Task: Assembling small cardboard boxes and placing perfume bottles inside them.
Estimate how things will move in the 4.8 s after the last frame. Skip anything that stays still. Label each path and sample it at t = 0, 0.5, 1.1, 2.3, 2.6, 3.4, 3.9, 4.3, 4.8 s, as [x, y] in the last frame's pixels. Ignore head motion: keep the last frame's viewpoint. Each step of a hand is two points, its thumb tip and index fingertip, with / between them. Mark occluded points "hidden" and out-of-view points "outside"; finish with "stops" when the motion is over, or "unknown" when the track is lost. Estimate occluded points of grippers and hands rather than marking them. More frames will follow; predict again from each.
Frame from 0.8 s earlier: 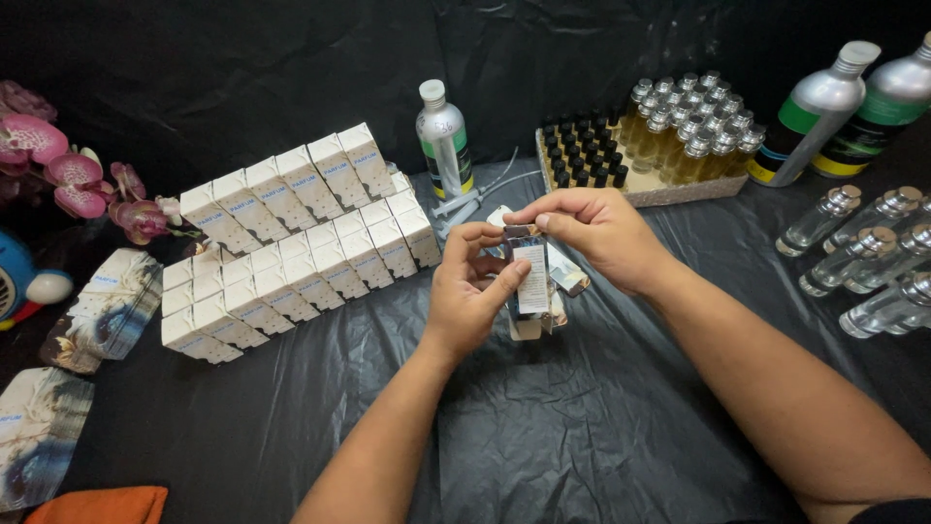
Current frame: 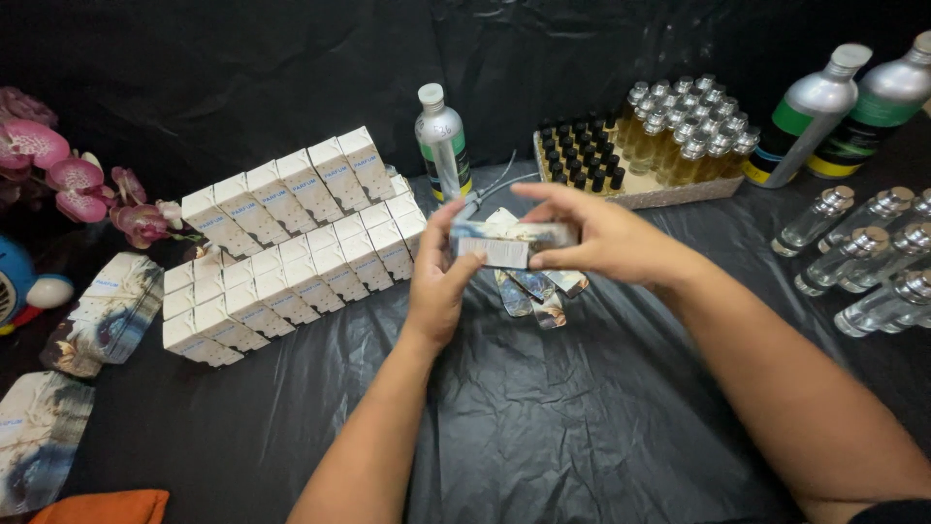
small printed cardboard perfume box: [508, 243] [539, 251] [522, 246] [518, 243] [508, 237] [513, 261] stops
small glass perfume bottle with black cap: hidden hidden hidden [605, 81] [564, 135] [527, 219] [513, 244] stops
left hand: [482, 246]/[462, 197] [533, 295]/[523, 252] [519, 279]/[510, 256] [518, 279]/[507, 253] [510, 273]/[496, 234] [516, 286]/[509, 254] [526, 281]/[508, 242] [527, 282]/[510, 241] [529, 278]/[497, 215]
right hand: [531, 264]/[514, 190] [553, 221]/[548, 189] [619, 108]/[609, 114] [622, 59]/[617, 51] [599, 116]/[582, 99] [548, 203]/[532, 190] [513, 234]/[500, 215] [510, 231]/[498, 216] [511, 226]/[495, 205]

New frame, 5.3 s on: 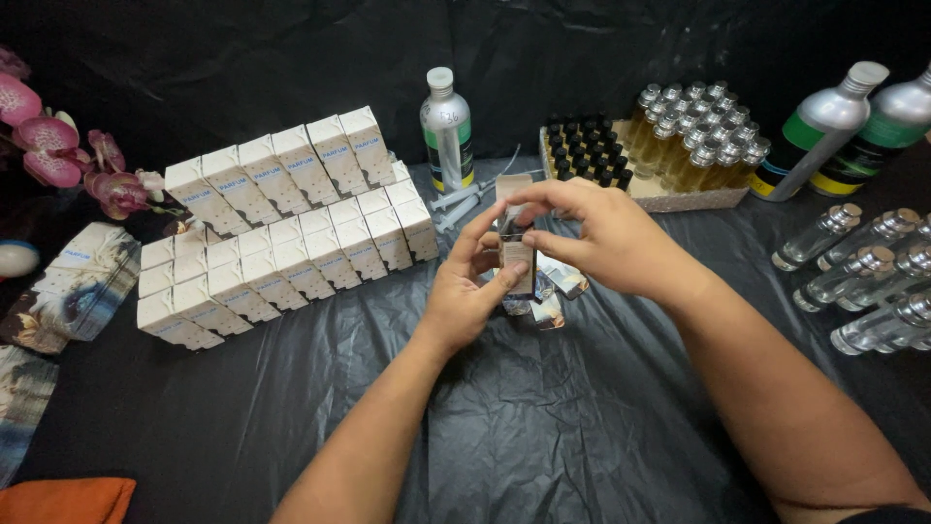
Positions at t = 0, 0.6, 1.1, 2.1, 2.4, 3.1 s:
small printed cardboard perfume box: [516, 259] [523, 265] [536, 273] [532, 272] [526, 269] [514, 262]
left hand: [525, 268]/[500, 203] [536, 277]/[521, 220] [542, 281]/[532, 231] [539, 279]/[530, 227] [533, 274]/[513, 220] [517, 259]/[486, 215]
right hand: [526, 240]/[509, 200] [541, 186]/[538, 166] [522, 206]/[524, 192] [544, 203]/[527, 193] [538, 204]/[517, 197] [522, 236]/[503, 216]

